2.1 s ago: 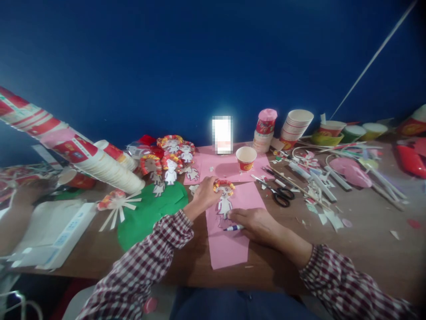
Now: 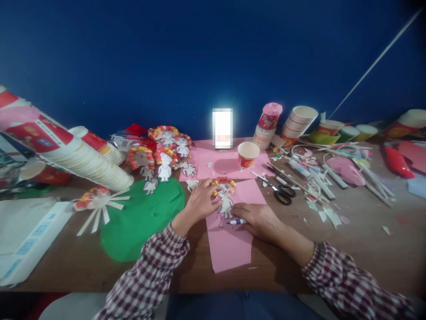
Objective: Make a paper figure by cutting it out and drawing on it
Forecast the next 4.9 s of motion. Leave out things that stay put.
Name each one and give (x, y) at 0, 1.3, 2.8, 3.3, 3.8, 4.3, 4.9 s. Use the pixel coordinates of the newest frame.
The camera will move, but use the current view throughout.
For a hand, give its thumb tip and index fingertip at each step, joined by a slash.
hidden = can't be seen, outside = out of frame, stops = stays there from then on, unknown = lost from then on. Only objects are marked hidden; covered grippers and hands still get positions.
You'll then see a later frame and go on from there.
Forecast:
white marker with purple tip: (240, 221) (239, 221) (254, 196) (248, 207) (253, 193) (250, 194) (250, 195)
right hand: (236, 225)/(230, 212) (235, 225)/(230, 212) (255, 195)/(244, 189) (243, 205)/(236, 198) (239, 192)/(238, 194) (238, 195)/(236, 197) (237, 196)/(235, 196)

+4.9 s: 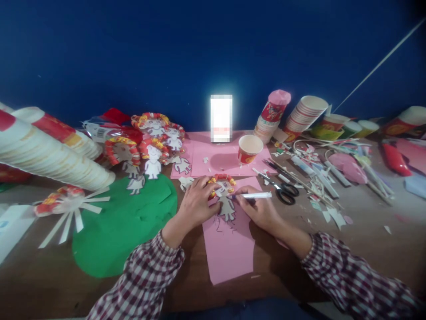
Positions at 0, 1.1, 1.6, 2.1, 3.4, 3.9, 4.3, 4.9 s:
left hand: (217, 201)/(220, 188) (217, 201)/(220, 188) (217, 201)/(220, 188) (217, 201)/(220, 188) (217, 200)/(220, 188) (216, 201)/(221, 187) (217, 197)/(219, 186) (239, 236)/(234, 228)
right hand: (238, 197)/(236, 197) (237, 197)/(234, 197) (237, 197)/(233, 196) (237, 198)/(232, 198) (236, 202)/(231, 200) (240, 194)/(239, 196) (244, 189)/(243, 191) (238, 200)/(235, 201)

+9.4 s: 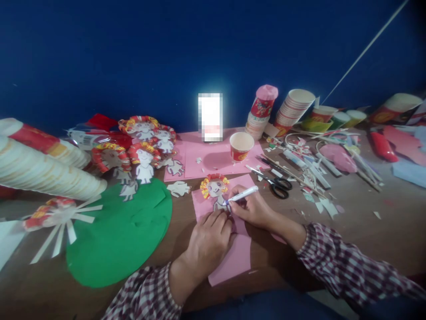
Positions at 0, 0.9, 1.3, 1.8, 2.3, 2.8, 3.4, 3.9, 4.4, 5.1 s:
right hand: (231, 205)/(231, 204) (232, 193)/(235, 196) (232, 196)/(234, 197) (230, 198)/(238, 202) (232, 196)/(239, 200) stops

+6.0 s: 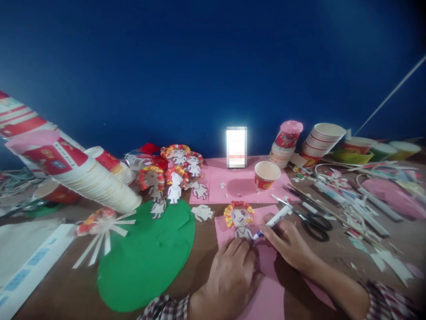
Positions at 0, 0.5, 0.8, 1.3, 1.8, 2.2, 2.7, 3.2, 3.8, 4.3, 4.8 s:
right hand: (260, 225)/(265, 234) (261, 228)/(260, 229) (261, 227)/(262, 232) (258, 224)/(257, 230) (255, 225)/(255, 227) (255, 225)/(255, 227) (256, 226)/(254, 227) (257, 225)/(256, 226) (253, 227)/(252, 228) stops

